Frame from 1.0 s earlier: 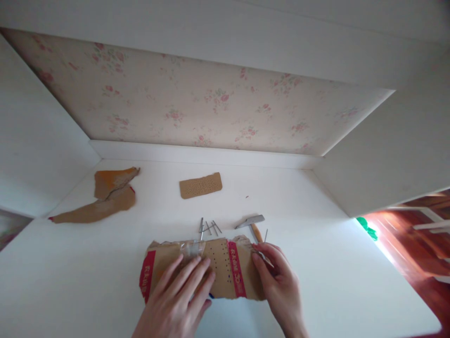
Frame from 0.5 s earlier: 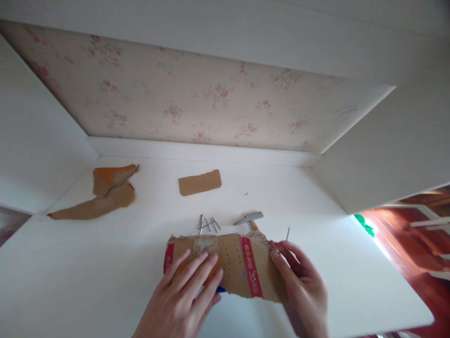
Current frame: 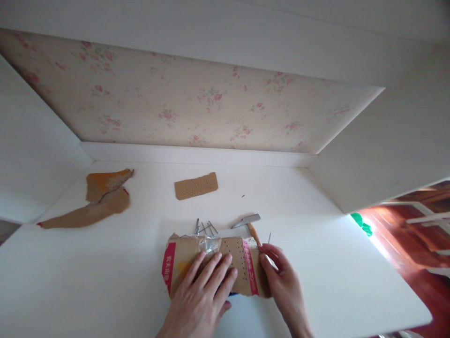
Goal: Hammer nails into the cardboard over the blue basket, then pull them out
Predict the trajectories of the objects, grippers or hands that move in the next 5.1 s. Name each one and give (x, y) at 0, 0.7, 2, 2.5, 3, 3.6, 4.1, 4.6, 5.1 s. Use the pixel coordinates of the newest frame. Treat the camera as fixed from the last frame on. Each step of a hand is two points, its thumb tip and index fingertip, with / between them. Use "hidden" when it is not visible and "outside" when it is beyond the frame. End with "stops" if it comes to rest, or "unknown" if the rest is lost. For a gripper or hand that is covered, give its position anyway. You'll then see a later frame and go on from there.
perforated cardboard with red tape: (217, 266) (213, 269) (224, 264) (224, 265) (223, 266) (224, 268) (225, 268) (225, 268) (218, 267)
thin metal nail: (270, 238) hidden hidden hidden (343, 261) (267, 245) hidden hidden hidden
left hand: (236, 299)/(236, 270) (231, 288)/(235, 276) (247, 293)/(250, 276) (245, 291)/(249, 275) (247, 293)/(250, 274) (249, 298)/(254, 279) (255, 298)/(257, 281) (254, 299)/(258, 284) (246, 298)/(250, 282)
right hand: (263, 253)/(260, 249) (247, 248)/(245, 236) unknown

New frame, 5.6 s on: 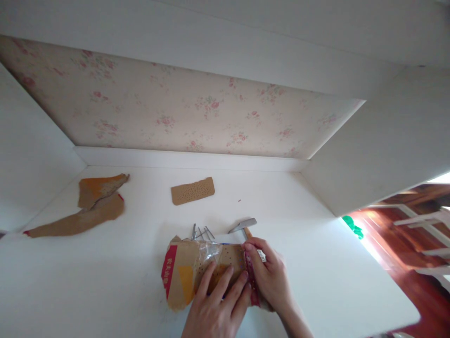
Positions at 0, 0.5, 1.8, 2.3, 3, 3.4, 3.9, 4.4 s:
perforated cardboard with red tape: (215, 271) (216, 272) (216, 269) (219, 272) (227, 275) stops
left hand: (247, 304)/(249, 288) (250, 305)/(252, 287) (245, 282)/(248, 286) (240, 247)/(246, 244) (240, 244)/(237, 242) (242, 244)/(239, 244) (245, 247)/(243, 246) (244, 249)/(242, 246)
right hand: (249, 244)/(244, 249) (243, 248)/(238, 251) (242, 250)/(238, 251) (241, 251)/(237, 244) (262, 259)/(257, 252) (262, 256)/(257, 255) (260, 255)/(256, 252) (257, 255)/(254, 253)

